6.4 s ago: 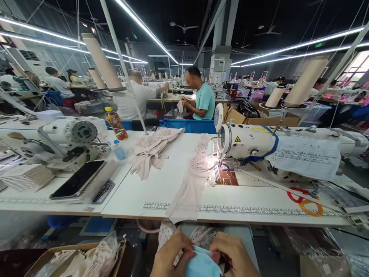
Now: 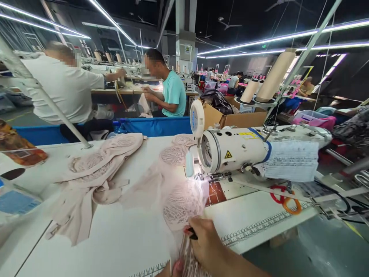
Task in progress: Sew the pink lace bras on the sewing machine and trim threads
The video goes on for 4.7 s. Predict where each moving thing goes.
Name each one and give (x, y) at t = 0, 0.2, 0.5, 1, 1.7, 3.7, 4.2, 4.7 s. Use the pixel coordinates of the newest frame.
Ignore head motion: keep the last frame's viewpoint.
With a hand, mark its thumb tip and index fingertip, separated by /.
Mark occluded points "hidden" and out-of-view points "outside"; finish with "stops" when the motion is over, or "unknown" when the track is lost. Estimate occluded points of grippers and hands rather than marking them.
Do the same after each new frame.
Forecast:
black thread snips: (191, 232) (204, 236) (186, 276) (200, 253) (212, 244) outside outside outside
pink lace bra: (170, 159) (170, 159) (170, 159) (170, 159) (170, 159) outside outside outside
pink lace bra: (186, 223) (189, 240) (180, 245) (177, 246) (199, 252) (226, 231) stops
right hand: (185, 226)/(189, 237) (191, 234)/(201, 247) outside (188, 259)/(204, 269) (210, 253)/(218, 259) outside unknown

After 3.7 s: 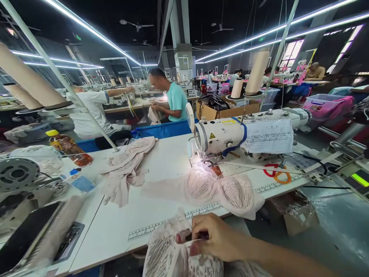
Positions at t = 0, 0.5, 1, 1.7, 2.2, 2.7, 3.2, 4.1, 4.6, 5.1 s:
black thread snips: (195, 236) (212, 253) (229, 271) (235, 229) (238, 231) (241, 268) (230, 244) (246, 255) (249, 251) hidden
pink lace bra: (180, 254) (196, 258) outside outside outside outside outside outside outside outside
right hand: (184, 257)/(200, 252) outside outside (221, 236)/(230, 245) (222, 242)/(235, 251) outside (218, 268)/(214, 260) outside (229, 255)/(231, 265) (233, 270)/outside

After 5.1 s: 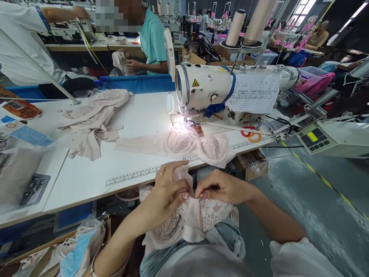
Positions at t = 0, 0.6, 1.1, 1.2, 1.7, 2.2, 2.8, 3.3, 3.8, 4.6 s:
black thread snips: hidden hidden (212, 187) (209, 192) (204, 197) (211, 198) (217, 181) (213, 175) (201, 189) (212, 180)
pink lace bra: (193, 213) (189, 221) (193, 206) (193, 207) (189, 206) (186, 205) (177, 195) (178, 190) (189, 208) (192, 203)
left hand: (184, 187)/(192, 189) (178, 193)/(164, 202) (189, 199)/(192, 192) (190, 198)/(193, 190) (184, 197)/(187, 193) (172, 194)/(171, 195) (154, 192)/(153, 193) (157, 191)/(155, 192) (193, 200)/(192, 204) (189, 195)/(184, 207)
right hand: (198, 196)/(195, 202) (198, 199)/(195, 204) (195, 192)/(196, 197) (194, 193)/(193, 200) (192, 195)/(189, 201) (197, 199)/(202, 205) (201, 182)/(210, 186) (200, 175)/(203, 178) (189, 198)/(192, 200) (198, 185)/(205, 185)

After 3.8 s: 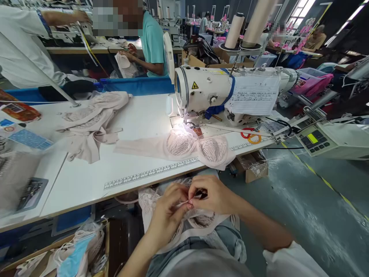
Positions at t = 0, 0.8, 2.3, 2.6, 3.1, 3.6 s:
black thread snips: (201, 192) (211, 183) hidden (204, 201) (256, 201) (210, 185)
pink lace bra: (189, 212) (191, 207) (193, 205) (185, 205) (223, 214) (167, 212)
left hand: (193, 204)/(191, 208) (188, 199)/(184, 210) (193, 191)/(195, 196) (185, 186)/(187, 188) (174, 189)/(186, 168) unknown
right hand: (188, 202)/(192, 204) (198, 188)/(205, 188) (194, 184)/(196, 180) (193, 206)/(194, 198) (236, 220)/(238, 211) (197, 189)/(214, 190)

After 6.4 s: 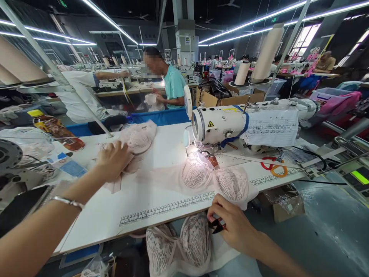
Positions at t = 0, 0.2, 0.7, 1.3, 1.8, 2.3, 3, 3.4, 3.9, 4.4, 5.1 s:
black thread snips: (217, 225) (223, 194) (205, 162) (208, 166) (204, 167) (204, 168) (207, 166) (205, 167) (207, 165) (215, 174) (211, 168)
pink lace bra: (130, 146) (126, 154) stops
pink lace bra: (213, 179) (213, 179) (214, 186) (215, 189) (215, 187) (215, 188) (217, 189) (215, 189) (209, 183) (207, 182) (204, 177)
left hand: (130, 154)/(127, 151) (156, 165)/(155, 162) (199, 172)/(204, 167) (204, 171)/(202, 163) (202, 170)/(203, 166) (203, 171)/(202, 160) (201, 174)/(203, 166) (198, 176)/(203, 170) (199, 169)/(200, 166) (198, 172)/(203, 168) (201, 168)/(202, 167)
right hand: (222, 222)/(212, 221) (223, 194)/(214, 195) (204, 161)/(206, 162) (209, 165)/(206, 165) (204, 163)/(201, 161) (205, 164)/(201, 159) (209, 165)/(204, 162) (206, 163)/(202, 162) (210, 163)/(204, 164) (214, 170)/(214, 171) (214, 167)/(203, 160)

